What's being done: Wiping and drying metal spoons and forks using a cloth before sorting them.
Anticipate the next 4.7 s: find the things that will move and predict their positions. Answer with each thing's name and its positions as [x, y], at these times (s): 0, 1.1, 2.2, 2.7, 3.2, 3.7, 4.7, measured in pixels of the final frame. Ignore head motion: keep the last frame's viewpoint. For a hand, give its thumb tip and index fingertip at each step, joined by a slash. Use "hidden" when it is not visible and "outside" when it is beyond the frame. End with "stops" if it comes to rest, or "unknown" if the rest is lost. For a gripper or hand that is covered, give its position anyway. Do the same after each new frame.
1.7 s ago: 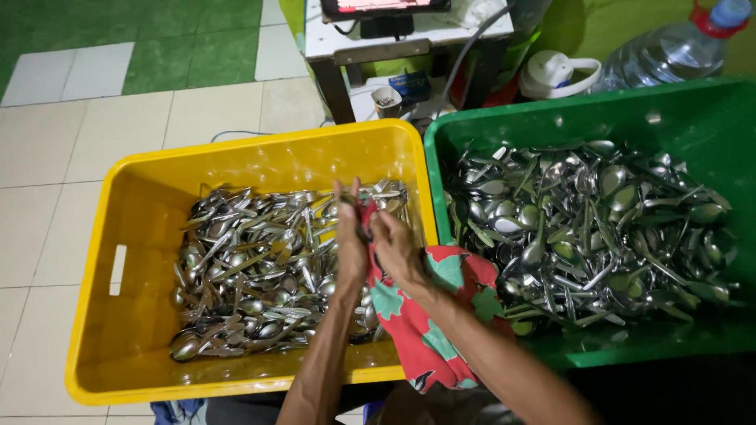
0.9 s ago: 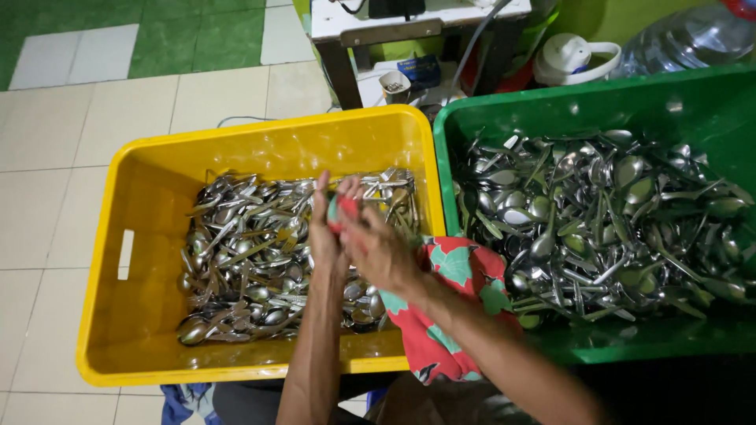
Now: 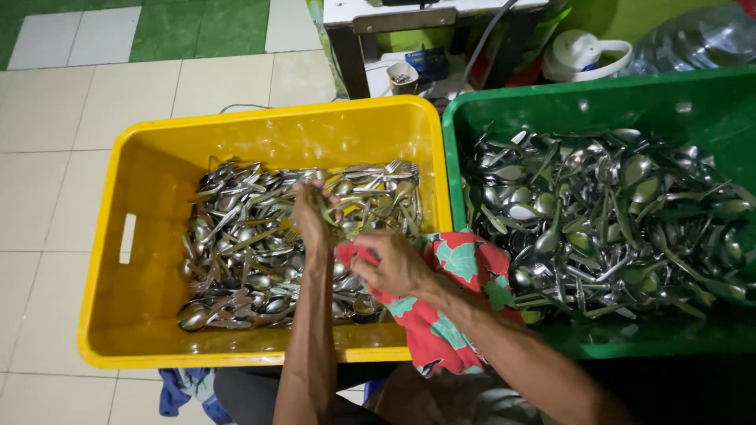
red cloth with green floral pattern: [439, 295] [428, 303] [441, 301] [454, 301] [443, 304] [439, 305] [438, 283]
small bunch of metal spoons: [323, 208] [357, 208] [346, 204] [391, 142] hidden hidden hidden
small bunch of metal spoons: hidden hidden hidden hidden hidden [315, 238] [320, 207]
left hand: [291, 187]/[323, 186] [334, 183]/[359, 183] [329, 189]/[342, 182] [350, 147]/[369, 120] [327, 231]/[327, 225] [316, 257]/[316, 259] [332, 220]/[333, 213]
right hand: [354, 259]/[363, 262] [360, 233]/[361, 239] [372, 224]/[375, 216] [362, 260]/[369, 265] [374, 259]/[376, 248] [369, 244]/[379, 223] [394, 188]/[397, 176]

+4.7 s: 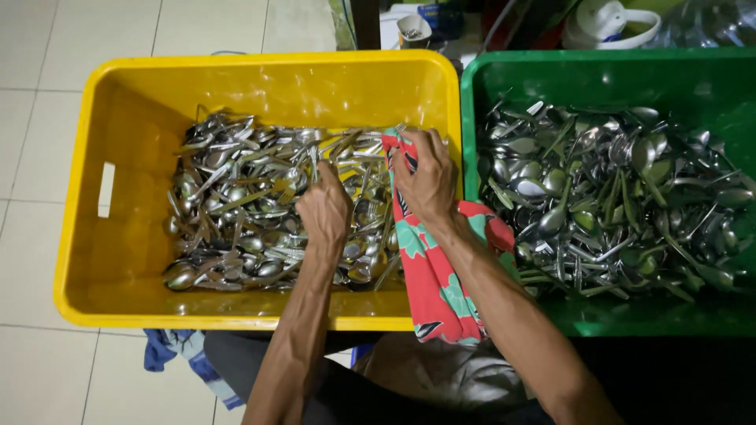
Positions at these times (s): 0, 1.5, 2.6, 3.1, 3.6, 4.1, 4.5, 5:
red cloth with green floral pattern: [437, 254] [435, 254] [439, 256] [432, 253] [439, 256] [443, 271] stops
small bunch of metal spoons: [315, 169] [373, 167] [378, 172] [380, 163] [359, 175] [335, 167] [310, 162] [324, 166]
left hand: [327, 184]/[329, 177] [367, 186]/[376, 203] [362, 192]/[366, 198] [371, 182]/[367, 151] [343, 133]/[379, 136] [307, 143]/[336, 143] [300, 152]/[310, 157] [311, 149]/[315, 160]
right hand: [397, 152]/[401, 139] [392, 150]/[394, 136] [401, 142]/[402, 133] [393, 154]/[397, 143] [397, 150]/[388, 147] [349, 208]/[344, 211] [392, 174]/[383, 169] [363, 183]/[364, 163]

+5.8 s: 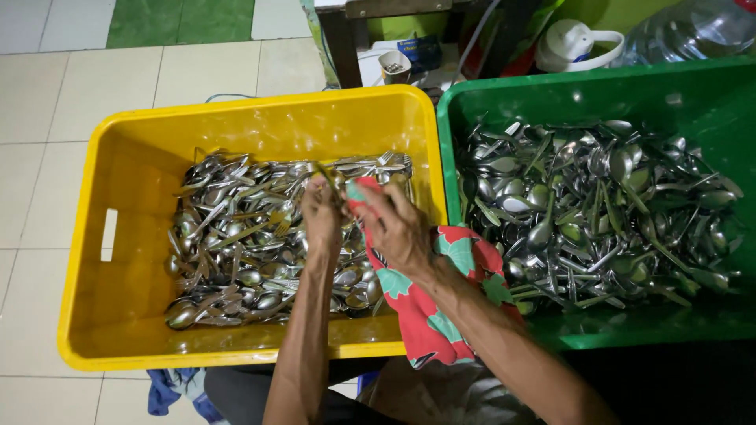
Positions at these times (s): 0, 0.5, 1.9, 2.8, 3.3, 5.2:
red cloth with green floral pattern: [432, 286] [430, 281] [434, 292] [429, 294] [442, 298] [436, 286]
small bunch of metal spoons: [328, 184] [373, 195] [329, 206] [336, 205] [308, 198] hidden
left hand: [330, 185]/[334, 177] [368, 203]/[377, 195] [294, 192]/[311, 188] [299, 175]/[341, 171] [274, 190]/[303, 190] [380, 376]/[397, 346]
right hand: [360, 208]/[358, 191] [390, 172]/[383, 172] [360, 228]/[367, 219] [352, 237]/[369, 249] [350, 241]/[352, 227] [362, 234]/[369, 232]

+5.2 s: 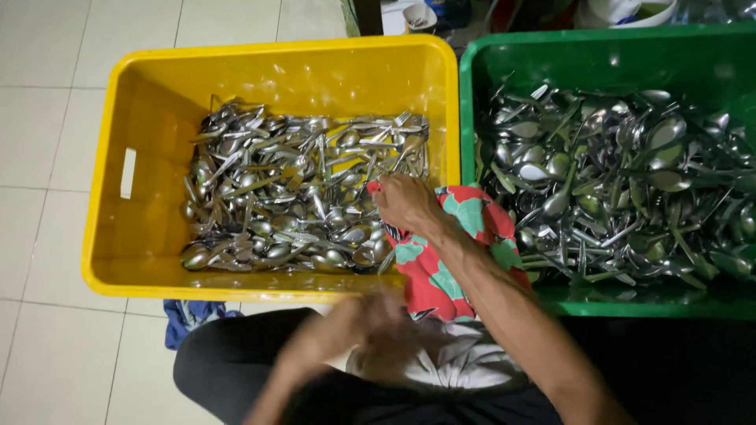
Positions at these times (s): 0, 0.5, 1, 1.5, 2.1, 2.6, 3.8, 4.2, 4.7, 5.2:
red cloth with green floral pattern: [446, 254] [444, 252] [449, 259] [441, 237] [446, 239] [427, 228] [447, 244] [445, 237] [453, 244] [453, 250]
small bunch of metal spoons and forks: hidden hidden hidden [322, 170] [323, 178] [316, 176] [308, 152] [312, 113] [376, 163] [358, 172]
left hand: [384, 337]/[403, 311] [295, 180]/[286, 185] [282, 175]/[276, 170] [332, 171]/[331, 180] [322, 167]/[330, 176] [296, 152]/[290, 174] [269, 114]/[275, 143] [306, 137]/[329, 143] [360, 181]/[379, 195] [352, 172]/[367, 179]
right hand: [374, 196]/[381, 195] [373, 194]/[382, 181] [372, 194]/[380, 183] [365, 152]/[363, 130] [369, 150]/[367, 132] [394, 141]/[395, 129] [365, 194]/[372, 171] [390, 165]/[379, 153] [390, 123]/[385, 107] [368, 154]/[360, 135]

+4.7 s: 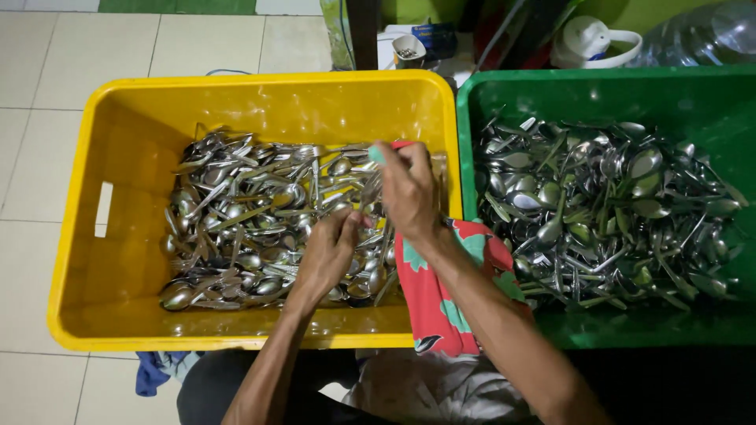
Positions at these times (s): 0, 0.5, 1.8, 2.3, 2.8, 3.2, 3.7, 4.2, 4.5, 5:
red cloth with green floral pattern: [446, 277] [446, 283] [447, 282] [432, 288] [438, 280] [442, 279] [431, 279] [430, 280] [425, 278] [401, 272]
small bunch of metal spoons and forks: [369, 198] [350, 208] [314, 194] [301, 200] [350, 211] [352, 211] [361, 193] [217, 177] hidden hidden
left hand: [352, 217]/[371, 230] [345, 208]/[360, 214] [303, 172]/[320, 158] [279, 184]/[293, 169] [341, 214]/[363, 225] [348, 220]/[362, 212] [348, 217]/[353, 200] [201, 163]/[212, 158] [388, 156]/[386, 107] [325, 220]/[332, 222]
right hand: [382, 160]/[377, 145] [360, 189]/[352, 172] [334, 234]/[336, 220] [330, 243]/[330, 227] [358, 201]/[358, 187] [364, 194]/[362, 180] [359, 199]/[360, 206] [329, 258]/[327, 232] [340, 226]/[332, 223] [354, 215]/[354, 200]

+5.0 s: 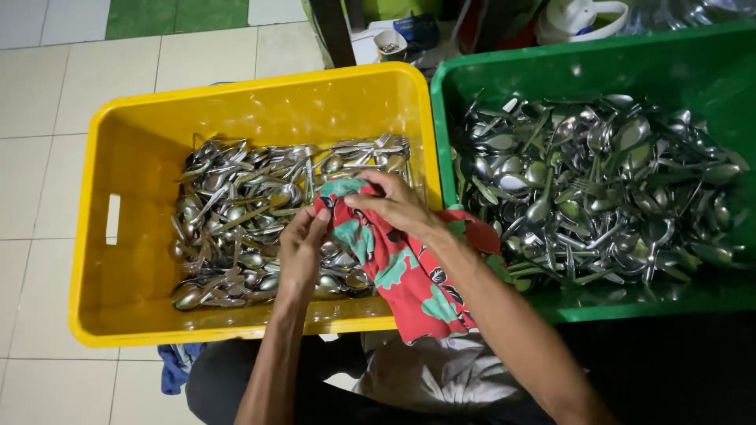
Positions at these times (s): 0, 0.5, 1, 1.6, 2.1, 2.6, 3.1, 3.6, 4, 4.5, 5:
red cloth with green floral pattern: [399, 260] [418, 230] [419, 241] [433, 254] [440, 265] [435, 257] [424, 261] [437, 265] [442, 271] [437, 264] [432, 258]
metal spoons: hidden hidden hidden [306, 185] [335, 189] [328, 194] [322, 174] [346, 172] [361, 185] [370, 186] [368, 189]
left hand: [321, 213]/[329, 215] [278, 193]/[275, 185] [292, 233]/[291, 234] [292, 186]/[288, 196] [329, 201]/[335, 203] [300, 200]/[305, 201] [315, 181]/[314, 181] [343, 200]/[356, 201] [355, 211]/[366, 215] [358, 207]/[372, 217] [347, 201]/[366, 218]
right hand: [348, 206]/[349, 192] [391, 161]/[410, 159] [381, 166]/[396, 151] [391, 160]/[405, 152] [377, 185]/[374, 172] [389, 169]/[395, 164] [371, 206]/[373, 202] [373, 197]/[369, 180] [370, 197]/[367, 183] [383, 178]/[383, 155] [397, 163]/[399, 145]

